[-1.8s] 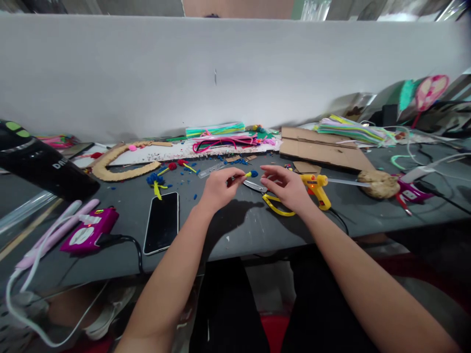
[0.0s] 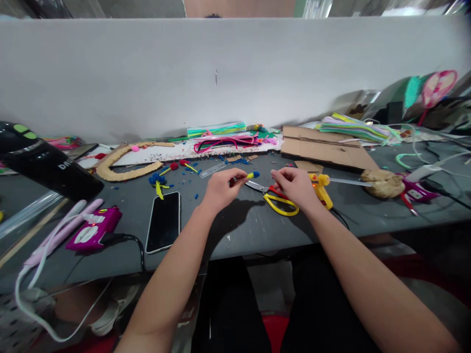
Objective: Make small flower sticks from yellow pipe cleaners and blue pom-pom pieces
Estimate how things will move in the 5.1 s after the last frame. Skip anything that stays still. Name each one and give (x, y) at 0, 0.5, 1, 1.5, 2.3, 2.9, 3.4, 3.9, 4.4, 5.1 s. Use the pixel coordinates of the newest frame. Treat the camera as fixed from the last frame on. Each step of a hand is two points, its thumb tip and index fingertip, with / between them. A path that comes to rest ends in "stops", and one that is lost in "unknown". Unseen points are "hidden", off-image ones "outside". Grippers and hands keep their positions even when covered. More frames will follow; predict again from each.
yellow pipe cleaner stick with blue tip: (252, 176) (254, 182) (253, 185) (248, 181) (179, 188) (188, 211) (235, 198) (256, 182) (258, 174) (247, 169)
small blue fuzzy piece: hidden hidden hidden hidden (216, 209) hidden hidden (265, 189) (266, 179) hidden
left hand: (249, 180)/(248, 178) (252, 186)/(252, 185) (252, 188)/(253, 187) (245, 183)/(245, 184) (178, 190)/(187, 187) (197, 227)/(200, 209) (250, 205)/(244, 198) (269, 189)/(261, 192) (268, 179)/(260, 182) (257, 172)/(253, 177)
right hand: (272, 173)/(270, 179) (258, 184)/(255, 179) (256, 187)/(253, 183) (258, 183)/(256, 172) (216, 214)/(214, 210) (227, 196)/(230, 204) (255, 196)/(259, 202) (264, 180)/(264, 183) (267, 171)/(269, 178) (285, 193)/(290, 205)

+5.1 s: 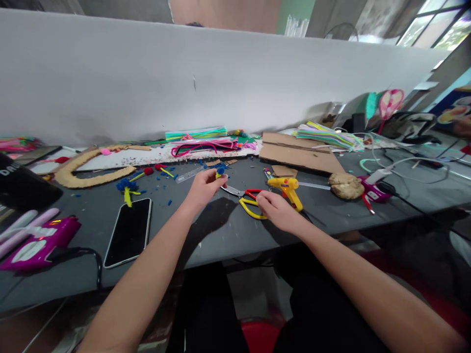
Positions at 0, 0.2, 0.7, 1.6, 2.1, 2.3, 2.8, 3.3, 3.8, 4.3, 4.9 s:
yellow pipe cleaner stick with blue tip: (219, 175) (218, 177) (220, 177) (225, 182) (228, 183) (230, 185) (233, 187) (234, 186) (227, 177) stops
yellow hot glue gun: (286, 187) (286, 187) (286, 187) (280, 183) (269, 182) (266, 181) (260, 182) (260, 180) (265, 179) (259, 178) (268, 189)
left hand: (228, 177)/(225, 182) (229, 179)/(225, 184) (231, 180)/(225, 185) (235, 185)/(231, 192) (239, 187)/(235, 197) (240, 189)/(237, 200) (243, 193)/(238, 199) (242, 192)/(239, 199) (232, 182)/(233, 186) (240, 183)/(238, 190) (236, 182)/(233, 194)
right hand: (255, 197)/(261, 209) (255, 204)/(262, 217) (287, 219)/(294, 225) (271, 193)/(273, 194) (252, 191)/(257, 191) (246, 191)/(253, 190) (241, 192)/(248, 190) (241, 189)/(248, 188) (245, 188)/(252, 188) (239, 184)/(245, 186) (255, 197)/(254, 194)

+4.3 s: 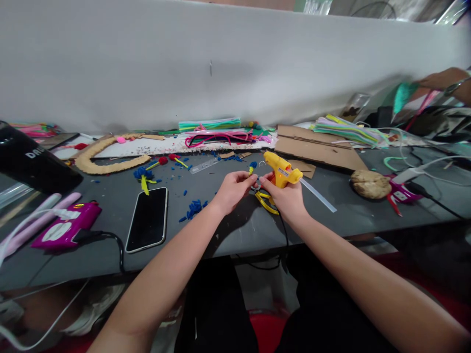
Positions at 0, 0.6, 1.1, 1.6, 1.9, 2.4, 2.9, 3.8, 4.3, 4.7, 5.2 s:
yellow hot glue gun: (283, 171) (289, 183) (285, 186) (283, 185) (283, 185) (282, 185) (281, 185) (283, 184) (292, 181) (298, 178) (298, 178)
left hand: (261, 175)/(258, 183) (256, 174)/(252, 187) (257, 177)/(250, 189) (259, 178)/(252, 191) (259, 178)/(252, 191) (259, 178)/(253, 190) (260, 178)/(252, 189) (256, 176)/(251, 185) (257, 177)/(251, 186) (261, 177)/(253, 189) (265, 178)/(256, 191)
right hand: (260, 177)/(266, 179) (276, 191)/(274, 188) (277, 194)/(275, 193) (276, 194)/(273, 193) (276, 194)/(273, 193) (276, 194)/(273, 193) (276, 194)/(272, 192) (280, 192)/(276, 190) unknown

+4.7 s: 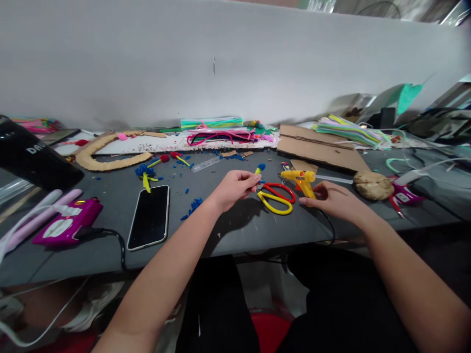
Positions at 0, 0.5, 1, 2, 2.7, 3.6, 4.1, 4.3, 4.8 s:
yellow pipe cleaner stick with blue tip: (259, 171) (262, 171) (264, 174) (266, 177) (267, 178) (268, 180) stops
small blue fuzzy piece: hidden hidden (264, 187) (273, 180) stops
left hand: (265, 177)/(257, 188) (269, 177)/(259, 190) (271, 180)/(260, 193) (269, 179)/(268, 190) (269, 179)/(267, 190) (270, 182)/(267, 193) stops
right hand: (301, 199)/(314, 196) (278, 200)/(278, 197) (265, 190)/(266, 191) (275, 184)/(274, 182) (275, 181)/(275, 178) stops

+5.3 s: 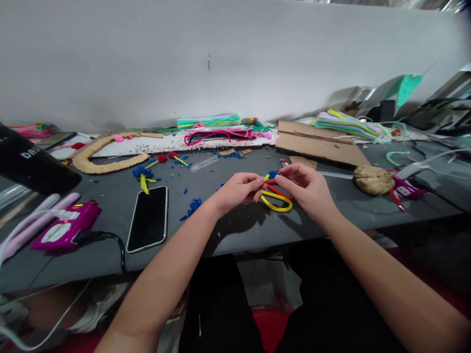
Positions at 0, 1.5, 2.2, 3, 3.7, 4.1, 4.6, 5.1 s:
yellow pipe cleaner stick with blue tip: (268, 176) (267, 176) (266, 176) (213, 142) (194, 143) (197, 145) (201, 148) (211, 152)
small blue fuzzy piece: hidden hidden hidden hidden hidden (199, 199) (200, 199) (218, 186)
left hand: (269, 178)/(266, 191) (268, 178)/(266, 191) (267, 178)/(265, 190) (218, 149)/(220, 155) (196, 147)/(201, 153) (200, 149)/(203, 155) (203, 152)/(206, 157) (215, 159)/(215, 165)
right hand: (276, 180)/(279, 175) (271, 177)/(277, 178) (274, 178)/(272, 177) (258, 183)/(266, 196) (196, 212)/(189, 210) (202, 199)/(197, 199) (203, 200)/(198, 200) (223, 183)/(221, 180)

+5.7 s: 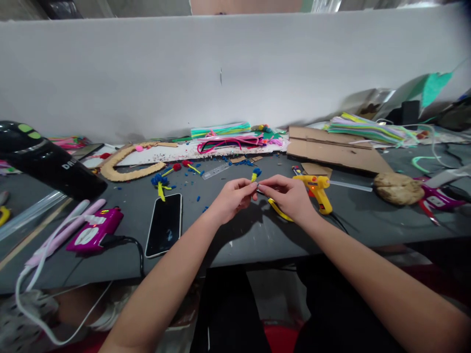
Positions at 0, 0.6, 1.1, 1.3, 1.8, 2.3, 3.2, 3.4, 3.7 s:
yellow pipe cleaner stick with blue tip: (255, 176) (258, 179) (256, 179) (254, 177) (256, 184) stops
yellow hot glue gun: (316, 186) (316, 186) (316, 186) (316, 186) (309, 180) (299, 189) stops
left hand: (261, 184)/(258, 191) (262, 186)/(259, 194) (260, 186)/(251, 195) (259, 186)/(248, 193) (259, 193)/(250, 197) (260, 194)/(251, 198) stops
right hand: (260, 188)/(259, 187) (257, 195)/(261, 192) (307, 249)/(328, 249) (326, 202)/(344, 210) (300, 189)/(298, 194) (288, 200)/(284, 201) (287, 201)/(278, 195) stops

